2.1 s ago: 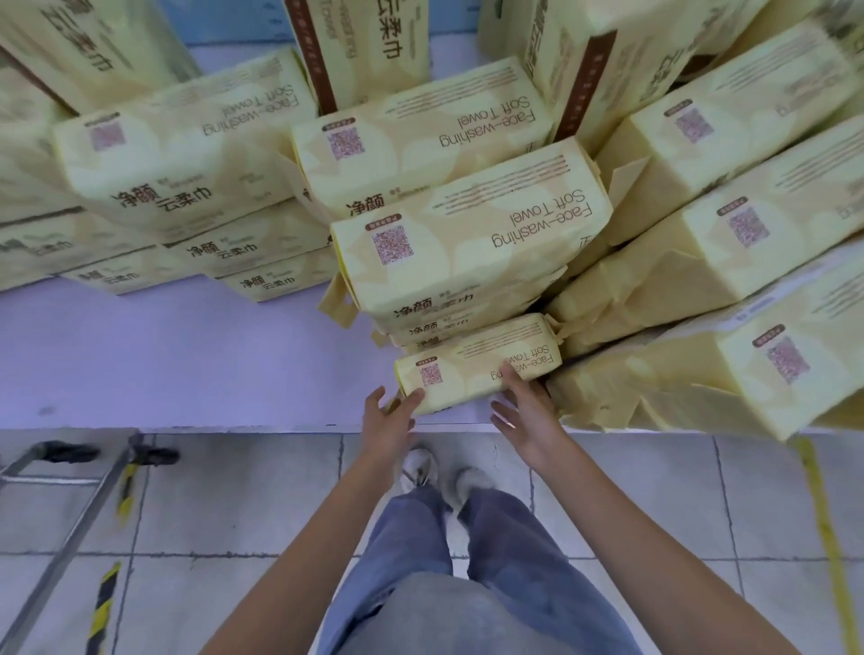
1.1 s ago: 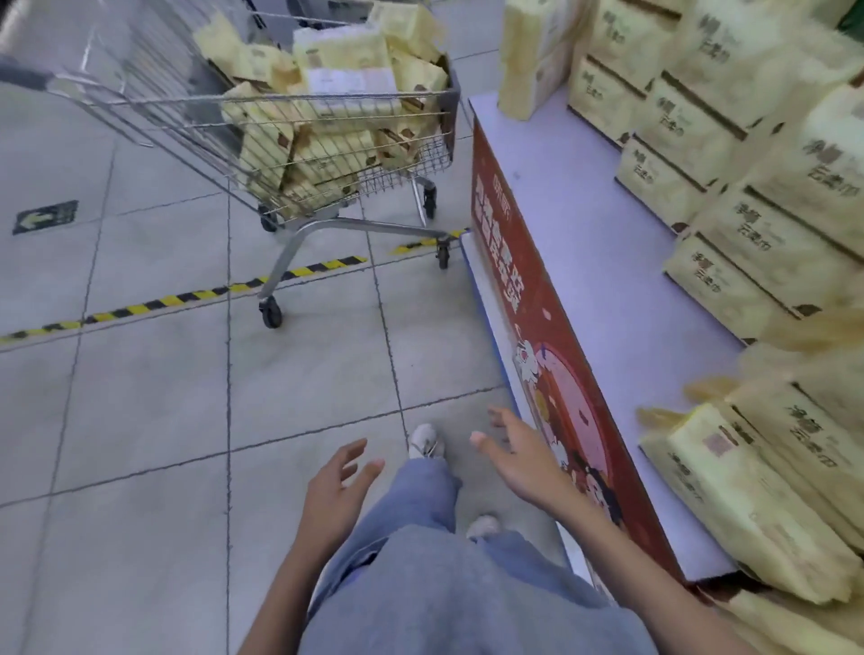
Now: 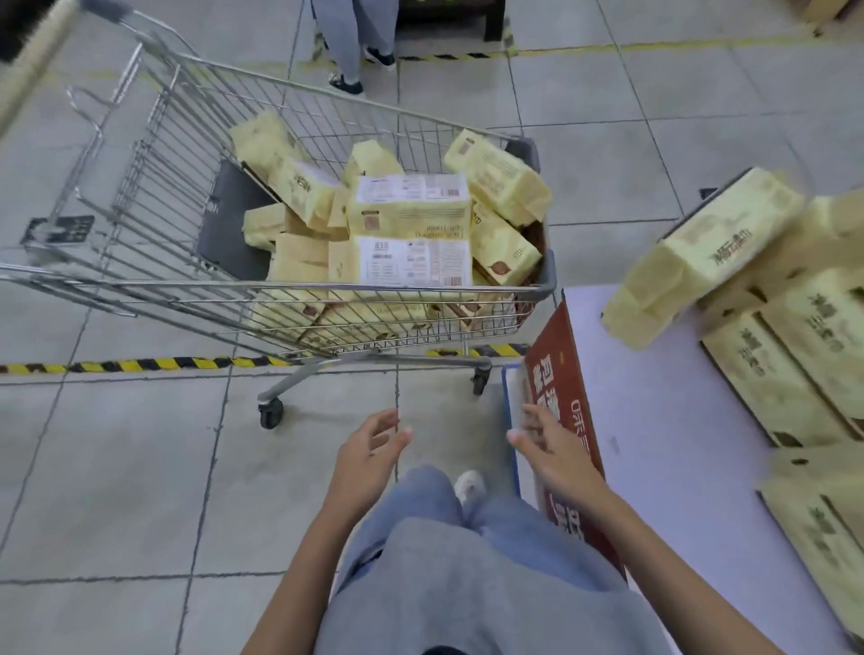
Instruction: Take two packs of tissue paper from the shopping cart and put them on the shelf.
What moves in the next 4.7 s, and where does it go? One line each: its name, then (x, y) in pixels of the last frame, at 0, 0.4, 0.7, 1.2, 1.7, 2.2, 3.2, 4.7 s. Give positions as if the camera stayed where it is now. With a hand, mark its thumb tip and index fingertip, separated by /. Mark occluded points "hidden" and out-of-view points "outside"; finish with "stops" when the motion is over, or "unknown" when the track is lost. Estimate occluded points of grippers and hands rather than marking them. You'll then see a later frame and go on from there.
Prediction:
yellow tissue pack: (410, 207) (410, 207) (397, 205) (408, 231) (409, 229) (433, 208) (533, 265) outside
yellow tissue pack: (405, 270) (405, 270) (405, 270) (414, 264) (415, 263) (398, 230) (397, 225) (341, 538)
left hand: (405, 428)/(399, 409) (386, 289)/(383, 274) (373, 225)/(336, 223) (402, 241)/(363, 252) (404, 233)/(368, 253) (389, 203)/(350, 221) (369, 219)/(375, 224) (323, 492)/(354, 501)
right hand: (508, 429)/(518, 402) (463, 255)/(471, 239) (406, 175)/(415, 142) (407, 225)/(401, 173) (409, 225)/(400, 173) (421, 188)/(428, 147) (527, 222)/(528, 237) outside

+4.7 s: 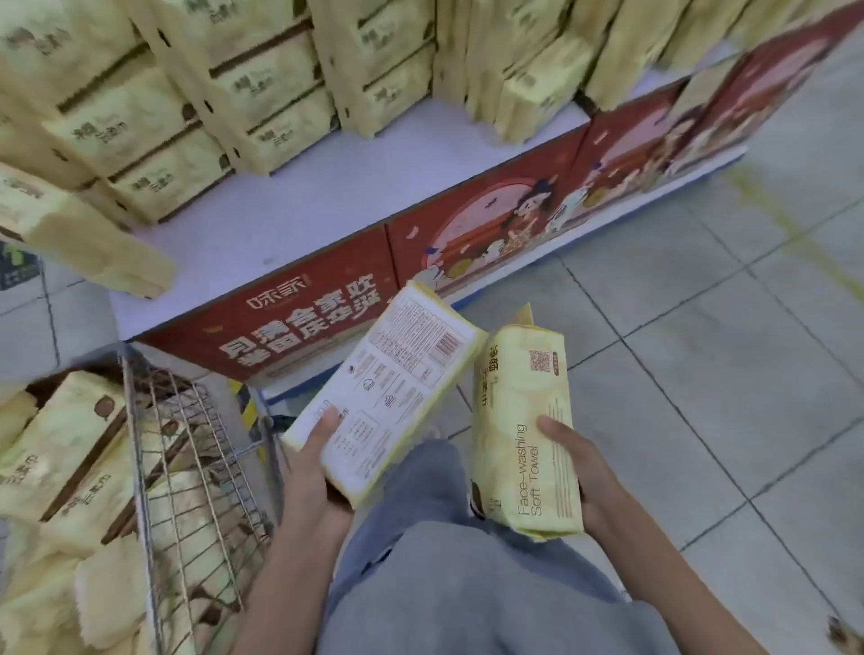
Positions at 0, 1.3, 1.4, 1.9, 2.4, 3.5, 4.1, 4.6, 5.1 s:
yellow tissue pack: (527, 429) (689, 150) (681, 114) (569, 55) (554, 49) (551, 43) (561, 36) (554, 35) (563, 58)
yellow tissue pack: (385, 392) (561, 150) (556, 153) (506, 169) (512, 176) (512, 181) (510, 180) (508, 164) (519, 63)
left hand: (339, 407)/(352, 395) (573, 109)/(572, 114) (575, 106)/(566, 117) (519, 130)/(519, 127) (526, 134)/(525, 132) (538, 126)/(530, 139) (540, 122)/(530, 133) (554, 98)/(540, 109) outside
right hand: (519, 430)/(506, 429) (715, 100)/(681, 131) (705, 66)/(675, 93) (585, 20)/(571, 42) (562, 11)/(543, 26) (574, 46)/(531, 0) (582, 40)/outside (575, 44)/outside outside

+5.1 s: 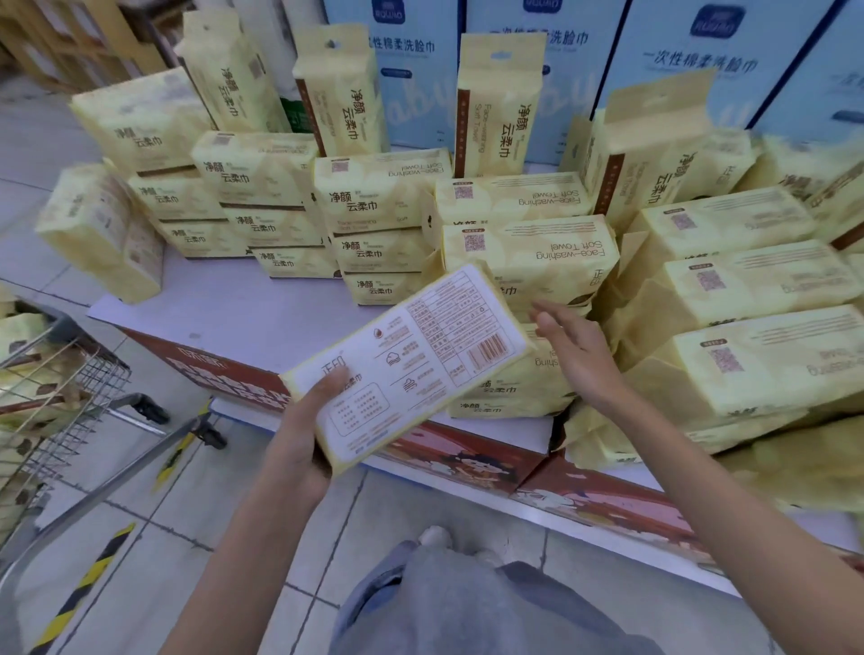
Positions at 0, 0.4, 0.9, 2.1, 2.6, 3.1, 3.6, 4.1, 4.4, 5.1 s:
yellow tissue pack: (405, 365) (508, 331) (506, 331) (533, 345) (530, 334) stops
left hand: (352, 375)/(367, 361) (438, 283)/(455, 299) (460, 320)/(455, 312) (483, 312)/(483, 320) (504, 345)/(447, 330) (432, 530)/(403, 508) outside (43, 600)/(35, 602) outside outside
right hand: (534, 310)/(529, 298) (647, 287)/(602, 243) (633, 288)/(580, 285) (601, 297)/(600, 309) (551, 344)/(542, 353) (508, 489)/(505, 465) (321, 549)/(320, 517) (157, 507)/(159, 488) (93, 456)/(103, 443) outside

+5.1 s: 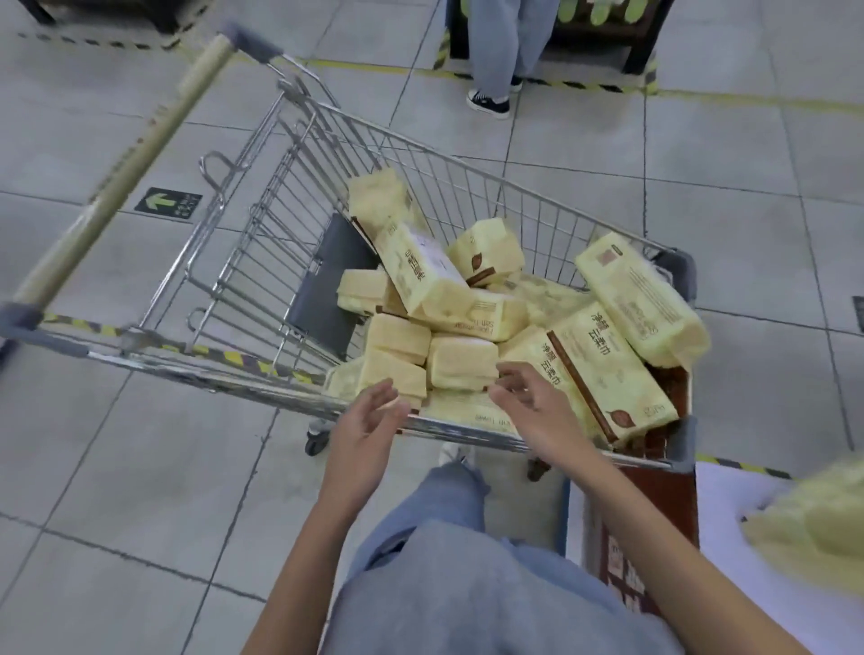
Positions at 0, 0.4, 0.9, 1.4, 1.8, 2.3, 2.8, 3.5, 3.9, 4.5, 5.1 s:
yellow tissue pack: (423, 273) (423, 273) (415, 262) (446, 267) (483, 293) (549, 309) (572, 338) outside outside outside outside
yellow tissue pack: (398, 338) (398, 338) (396, 338) (388, 322) (384, 315) (405, 320) (413, 296) (532, 514) outside outside outside
left hand: (402, 401)/(396, 378) (388, 302)/(367, 328) (410, 312)/(398, 335) (393, 308)/(386, 325) (387, 306)/(382, 322) (405, 326)/(405, 330) (390, 300)/(411, 307) (487, 500)/(519, 490) outside outside outside
right hand: (490, 382)/(493, 361) (429, 252)/(450, 240) (398, 270)/(437, 250) (438, 269)/(468, 254) (477, 298)/(498, 284) (555, 316)/(533, 317) (586, 332)/(574, 327) outside outside outside outside

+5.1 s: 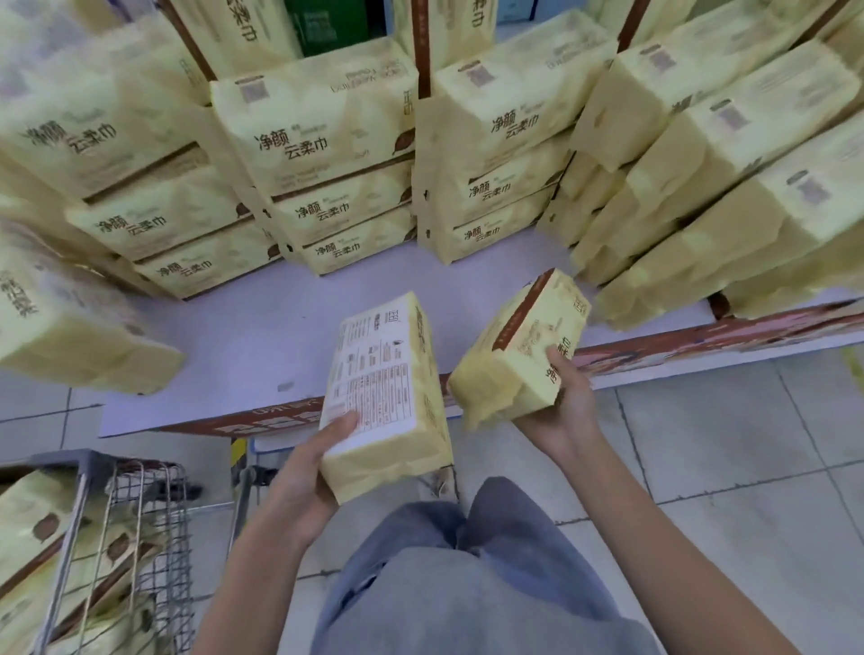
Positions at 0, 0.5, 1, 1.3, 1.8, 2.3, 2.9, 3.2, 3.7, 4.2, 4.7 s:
yellow tissue pack: (524, 346) (483, 289) (482, 292) (482, 297) (484, 309) (497, 267) (497, 274) (498, 271) (512, 251) (519, 247) (524, 256)
yellow tissue pack: (385, 397) (354, 377) (366, 365) (370, 362) (362, 360) (370, 363) (386, 364) (391, 359) (388, 360) (386, 359) (402, 347)
left hand: (359, 436)/(375, 405) (347, 348)/(354, 353) (360, 334)/(373, 322) (366, 326)/(377, 314) (362, 324)/(376, 315) (381, 329)/(381, 328) (408, 327)/(405, 333) (421, 317)/(408, 331) (409, 321)/(406, 328) (414, 318)/(406, 330) (418, 320)/(417, 328)
right hand: (539, 345)/(513, 330) (450, 305)/(465, 312) (531, 239)/(510, 287) (514, 259)/(512, 278) (507, 291)/(501, 275) (529, 274)/(531, 236) (516, 305)/(528, 283) (479, 266)/(479, 279) (514, 236)/(517, 257) (483, 233)/(478, 262) (488, 252)/(487, 299)

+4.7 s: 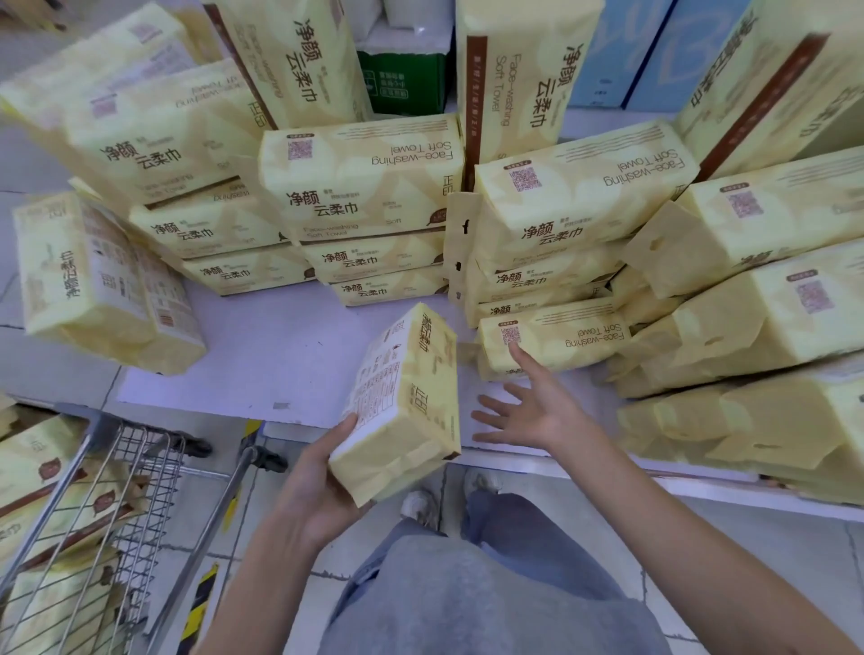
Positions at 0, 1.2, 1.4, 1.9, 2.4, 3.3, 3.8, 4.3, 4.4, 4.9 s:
yellow tissue pack: (398, 402) (477, 407) (469, 378) (512, 320) (554, 309) (537, 295) (537, 295) hidden hidden hidden
left hand: (371, 429)/(393, 413) (420, 374)/(429, 383) (409, 365)/(415, 364) (470, 379)/(448, 310) (515, 356)/(480, 287) (447, 471)/(419, 454) outside outside outside outside
right hand: (498, 347)/(493, 384) (473, 435)/(442, 350) (516, 347)/(545, 309) (580, 309)/(589, 283) (584, 305)/(610, 297) (508, 446)/(506, 419) (380, 617)/(363, 569) outside/(170, 646) outside/(154, 640) outside

